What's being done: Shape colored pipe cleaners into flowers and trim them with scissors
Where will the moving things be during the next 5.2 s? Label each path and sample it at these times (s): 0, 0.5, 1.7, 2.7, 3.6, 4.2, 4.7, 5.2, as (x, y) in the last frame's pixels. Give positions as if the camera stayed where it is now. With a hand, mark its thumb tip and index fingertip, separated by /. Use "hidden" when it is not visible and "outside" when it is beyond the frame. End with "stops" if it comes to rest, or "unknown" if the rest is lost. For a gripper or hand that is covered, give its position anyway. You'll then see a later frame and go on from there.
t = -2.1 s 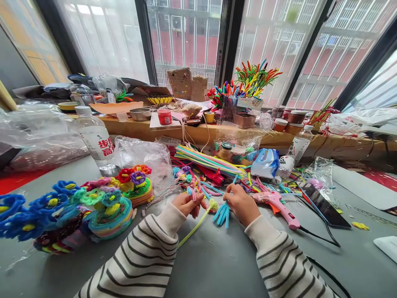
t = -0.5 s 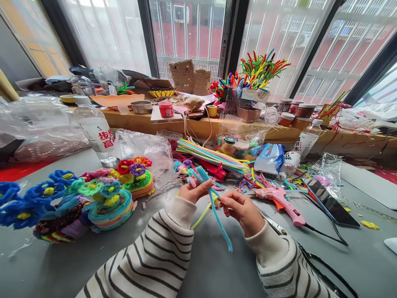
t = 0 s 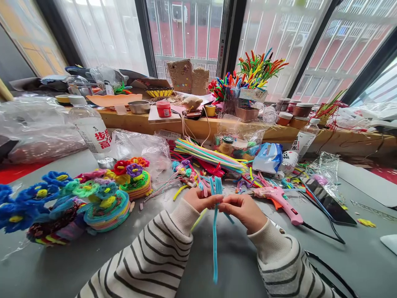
light blue pipe cleaner bundle with long stem: (217, 201) (220, 202) (220, 206) (228, 196) (219, 208) (221, 216) (217, 201) (220, 207)
left hand: (224, 197)/(219, 203) (222, 195)/(213, 196) (219, 193)/(217, 192) (224, 203)/(216, 190) (223, 202)/(215, 186) (227, 217)/(219, 194) (219, 198)/(210, 187) (223, 198)/(216, 195)
right hand: (219, 205)/(219, 210) (218, 204)/(217, 207) (218, 207)/(220, 212) (227, 193)/(227, 198) (225, 197)/(225, 212) (223, 199)/(227, 206) (231, 191)/(233, 197) (219, 209)/(220, 214)

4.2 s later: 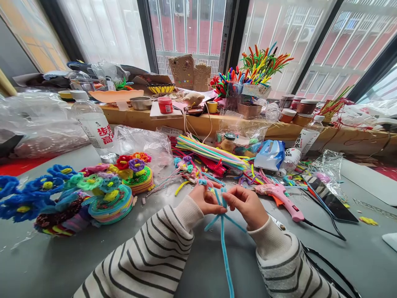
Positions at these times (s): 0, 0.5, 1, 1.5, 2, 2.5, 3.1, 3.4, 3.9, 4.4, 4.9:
light blue pipe cleaner bundle with long stem: (222, 210) (217, 196) (220, 201) (222, 199) (220, 208) (219, 209) (226, 197) (227, 197) (229, 197) (224, 203) (225, 202)
left hand: (228, 212)/(220, 189) (220, 193)/(211, 182) (224, 193)/(217, 190) (221, 189)/(214, 190) (217, 187)/(215, 180) (217, 187)/(218, 188) (224, 201)/(219, 188) (225, 203)/(219, 187) (220, 198)/(216, 182) (221, 191)/(218, 191) (220, 189)/(214, 189)
right hand: (224, 194)/(228, 201) (232, 186)/(234, 192) (220, 204)/(221, 209) (220, 198)/(223, 205) (217, 209)/(220, 213) (218, 211)/(220, 216) (225, 193)/(233, 204) (226, 194)/(233, 205) (227, 194)/(236, 205) (222, 203)/(222, 206) (223, 202)/(226, 207)

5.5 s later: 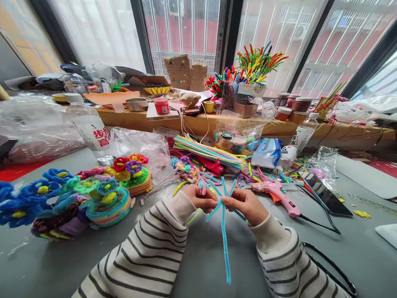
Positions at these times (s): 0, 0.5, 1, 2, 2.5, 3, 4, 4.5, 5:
light blue pipe cleaner bundle with long stem: (223, 200) (228, 190) (227, 191) (217, 195) stops
left hand: (220, 204)/(217, 204) (222, 197)/(215, 186) (221, 205)/(209, 186) (220, 193)/(210, 179) (219, 190)/(213, 182) (219, 191)/(215, 184) (219, 194)/(210, 182) stops
right hand: (222, 199)/(226, 205) (227, 190)/(232, 197) (226, 190)/(230, 199) (225, 198)/(224, 197) (229, 199)/(227, 200) (224, 194)/(224, 191) (228, 199)/(219, 195) stops

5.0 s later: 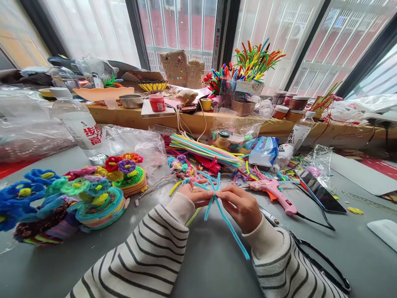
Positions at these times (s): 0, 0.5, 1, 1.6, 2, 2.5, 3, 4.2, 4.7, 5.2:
left hand: (215, 192)/(205, 181) (217, 192)/(205, 180) (217, 194)/(207, 184) (216, 195)/(207, 184) (215, 194)/(203, 185) (214, 192)/(206, 186) (215, 195)/(206, 194) (217, 197)/(206, 196) (214, 193)/(204, 189) (215, 191)/(201, 184)

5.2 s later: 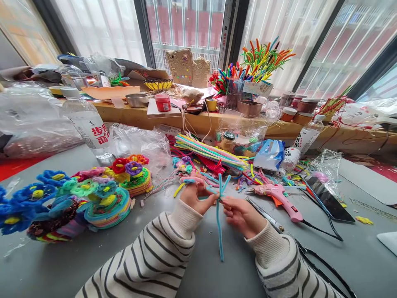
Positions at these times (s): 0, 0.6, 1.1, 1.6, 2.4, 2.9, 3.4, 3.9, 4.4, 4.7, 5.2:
light blue pipe cleaner bundle with long stem: (220, 197) (218, 199) (219, 200) (220, 198) (220, 201) (221, 201) (222, 205) (237, 192) (221, 194) (223, 197) (223, 199)
right hand: (223, 199)/(226, 204) (226, 202)/(220, 200) (223, 203)/(230, 210) (226, 197)/(224, 200) (223, 201)/(219, 204) (226, 198)/(222, 206) (227, 201)/(227, 209) (241, 188)/(241, 194) (228, 194)/(228, 199) (228, 194)/(230, 198) (232, 193)/(231, 196)

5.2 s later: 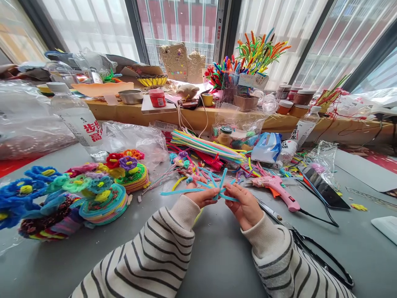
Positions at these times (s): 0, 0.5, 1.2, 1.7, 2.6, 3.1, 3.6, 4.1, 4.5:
light blue pipe cleaner bundle with long stem: (220, 191) (216, 186) stops
left hand: (221, 189)/(209, 184) (214, 185)/(210, 183) (217, 186)/(205, 179) (216, 184)/(210, 183) (212, 185)/(198, 181) (212, 185)/(197, 180) (214, 184)/(202, 182) (211, 185)/(199, 182) (216, 186)/(204, 183)
right hand: (229, 185)/(228, 188) (225, 188)/(223, 186) (226, 183)/(230, 182) (225, 182)/(226, 179) (223, 188)/(220, 185) (221, 193)/(215, 192) (222, 193)/(214, 193) (222, 188)/(221, 190) (222, 186)/(220, 193)

